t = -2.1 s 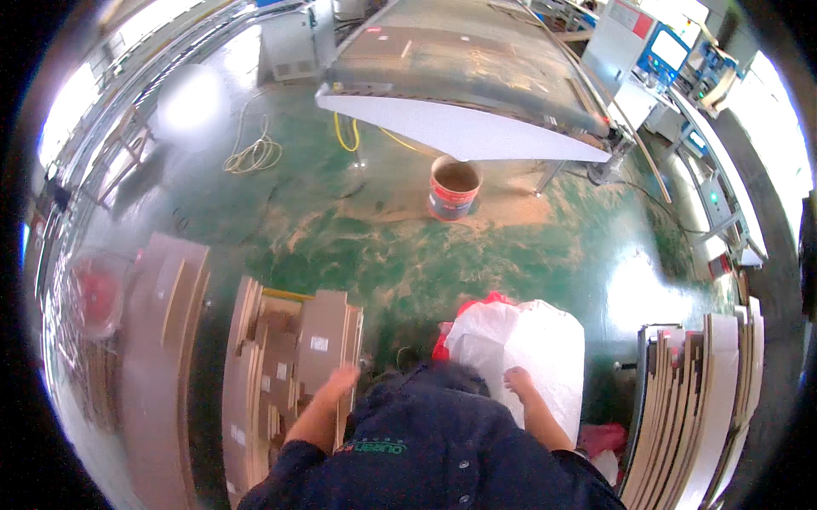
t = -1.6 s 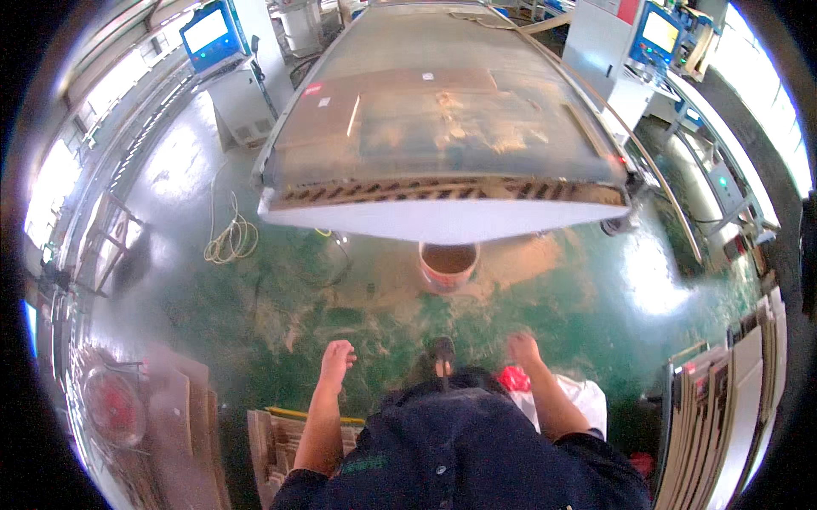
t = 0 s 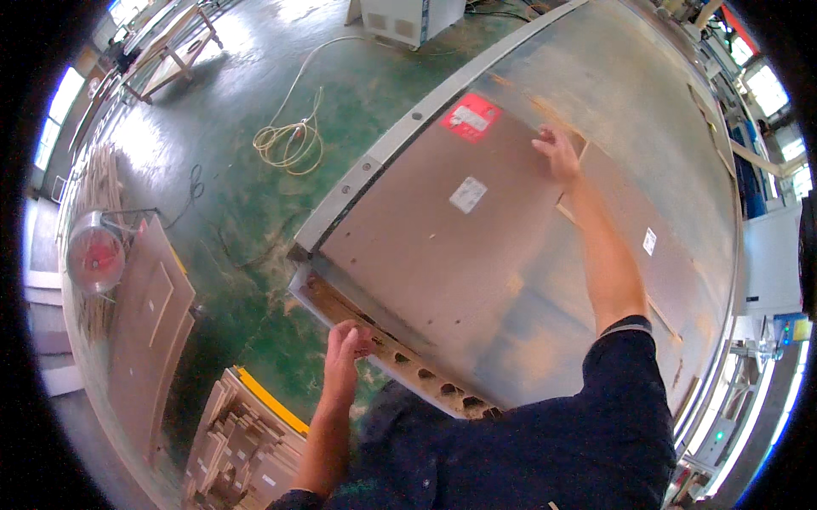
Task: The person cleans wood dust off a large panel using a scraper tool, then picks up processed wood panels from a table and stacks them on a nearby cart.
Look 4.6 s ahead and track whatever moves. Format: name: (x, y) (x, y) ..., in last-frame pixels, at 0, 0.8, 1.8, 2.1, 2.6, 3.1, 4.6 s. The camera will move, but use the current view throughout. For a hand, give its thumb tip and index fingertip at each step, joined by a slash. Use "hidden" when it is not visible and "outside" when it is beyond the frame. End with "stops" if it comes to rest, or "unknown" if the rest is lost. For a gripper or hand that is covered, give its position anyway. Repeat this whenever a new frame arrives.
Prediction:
wood panel with red sticker: (444, 229) (253, 373) (305, 427) (307, 411) (314, 402) (311, 386) (309, 400)
long wood panel with white label: (634, 236) (620, 222) (607, 273) (602, 281) (576, 320) (592, 335) (680, 228)
left hand: (351, 332)/(359, 326) (193, 465)/(195, 446) (296, 453)/(294, 452) (298, 438)/(291, 441) (304, 422)/(292, 424) (302, 407)/(293, 411) (302, 427)/(291, 435)
right hand: (534, 140)/(541, 126) (642, 221)/(655, 209) (618, 266)/(645, 235) (613, 286)/(639, 245) (591, 331)/(623, 279) (617, 367)/(653, 329) (686, 252)/(688, 240)

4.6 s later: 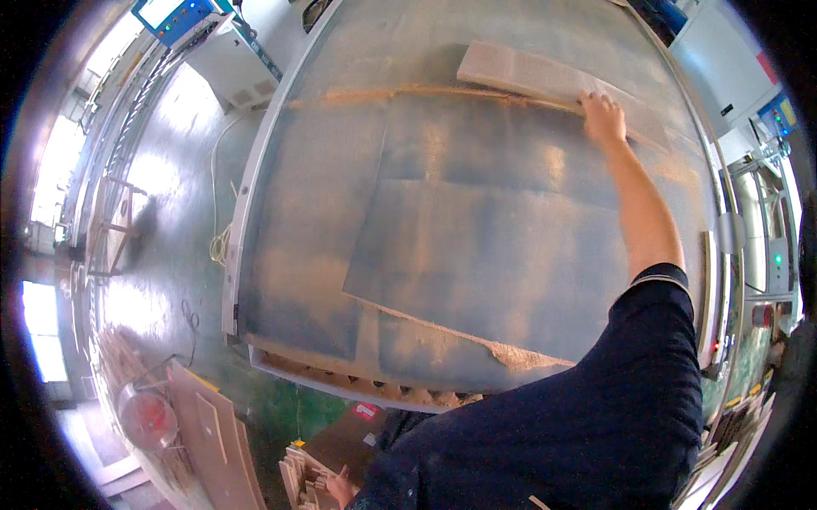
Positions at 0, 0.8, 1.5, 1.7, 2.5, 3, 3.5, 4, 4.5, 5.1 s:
wood panel with red sticker: (347, 442) (339, 415) (328, 418) (329, 423) (343, 454) (342, 455) (345, 439) (347, 446) (359, 460) (398, 491)
long wood panel with white label: (562, 89) (532, 328) (472, 441) (465, 424) (451, 69) (374, 117) (350, 325) (372, 446) (381, 473) (514, 477)
left hand: (346, 468)/(342, 478) (338, 437)/(332, 438) (327, 433)/(321, 433) (327, 435)/(323, 435) (348, 476)/(344, 482) (348, 477)/(345, 485) (346, 456)/(345, 458) (351, 458)/(345, 459) (362, 471)/(357, 474) (409, 493)/(401, 495)
right hand: (588, 108)/(581, 94) (562, 372)/(557, 358) (519, 482)/(516, 483) (530, 477)/(530, 480) (460, 81)/(449, 67) (391, 132)/(377, 125) (396, 353)/(384, 349) (418, 471)/(412, 473) (443, 497)/(438, 500) (547, 477)/(543, 477)

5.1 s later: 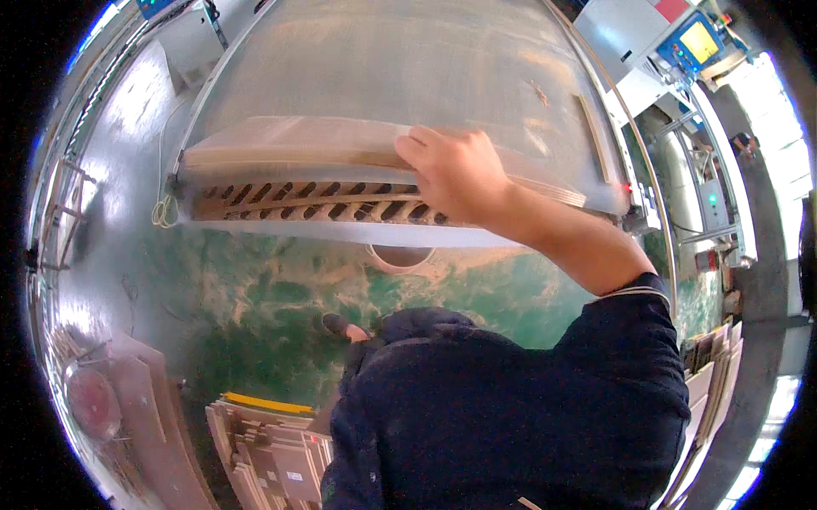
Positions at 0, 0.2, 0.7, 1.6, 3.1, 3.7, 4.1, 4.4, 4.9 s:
wood panel with red sticker: (323, 422) (339, 433) (384, 460) (401, 499) outside outside outside outside outside
long wood panel with white label: (377, 150) (363, 169) (304, 339) (261, 437) outside outside outside outside outside
left hand: (337, 426)/(330, 432) (351, 443)/(347, 449) (392, 459)/(393, 466) (407, 503)/(420, 501) outside outside outside outside outside
right hand: (420, 170)/(411, 157) (410, 190)/(394, 177) (352, 302)/(339, 302) (255, 410)/(246, 406) outside outside outside outside outside

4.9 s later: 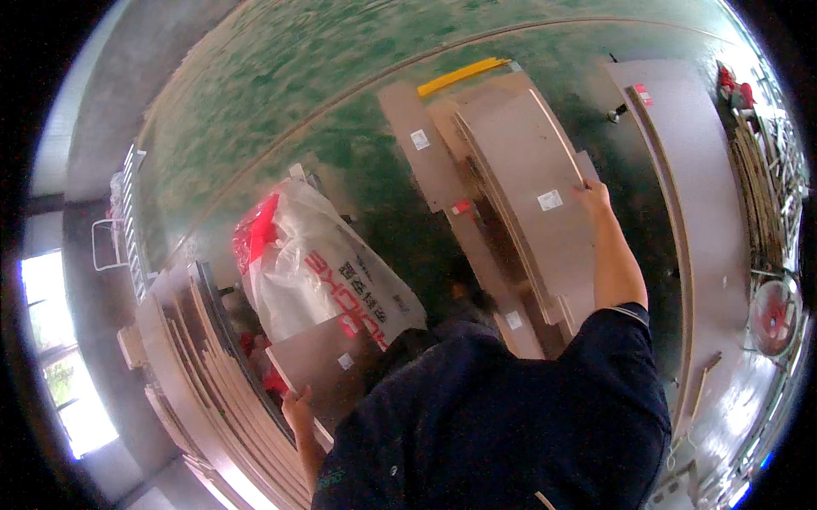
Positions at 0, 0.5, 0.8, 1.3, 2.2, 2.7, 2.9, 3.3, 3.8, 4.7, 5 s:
wood panel with red sticker: (328, 370) (309, 326) (288, 275) (230, 205) (173, 169) (143, 205) (132, 216) (121, 245) (117, 265) (102, 309) (105, 323)
long wood panel with white label: (543, 204) (529, 187) (548, 200) (548, 200) hidden hidden hidden hidden hidden hidden hidden
left hand: (309, 388)/(303, 389) (290, 344)/(287, 344) (268, 292)/(263, 302) (221, 233)/(226, 243) (179, 180)/(188, 186) (149, 209)/(154, 215) (137, 223)/(143, 228) (118, 252)/(123, 254) (122, 275)/(128, 274) (134, 357)/(142, 354) (135, 356)/(142, 359)
right hand: (572, 191)/(578, 187) (545, 202)/(554, 186) (517, 203)/(531, 189) (405, 137)/(413, 141) (261, 79)/(261, 79) (185, 153)/(188, 154) (169, 184)/(178, 184) (141, 219)/(146, 225) (126, 245)/(128, 248) (100, 293)/(100, 293) (101, 307)/(102, 308)

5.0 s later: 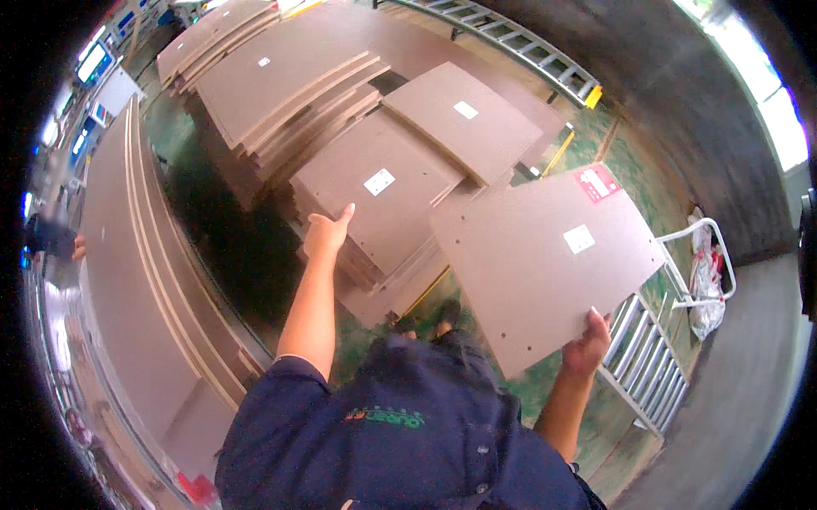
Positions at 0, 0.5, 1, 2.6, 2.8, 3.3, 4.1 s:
wood panel with red sticker: (551, 259) (523, 187) (481, 155) (476, 113) (476, 113) hidden hidden
small drilled wood panel with white label: (377, 186) (371, 186) (338, 216) (441, 165) (460, 141) (468, 123) (468, 123)
left hand: (351, 205)/(320, 222) (349, 205)/(323, 227) (286, 237)/(293, 241) (400, 164)/(403, 173) (412, 142)/(415, 159) (368, 348)/(363, 354) (429, 450)/(431, 450)
right hand: (591, 314)/(604, 288) (576, 228)/(582, 207) (529, 184)/(532, 168) (495, 209)/(493, 194) (509, 181)/(511, 169) (553, 233)/(542, 229) (477, 290)/(480, 295)

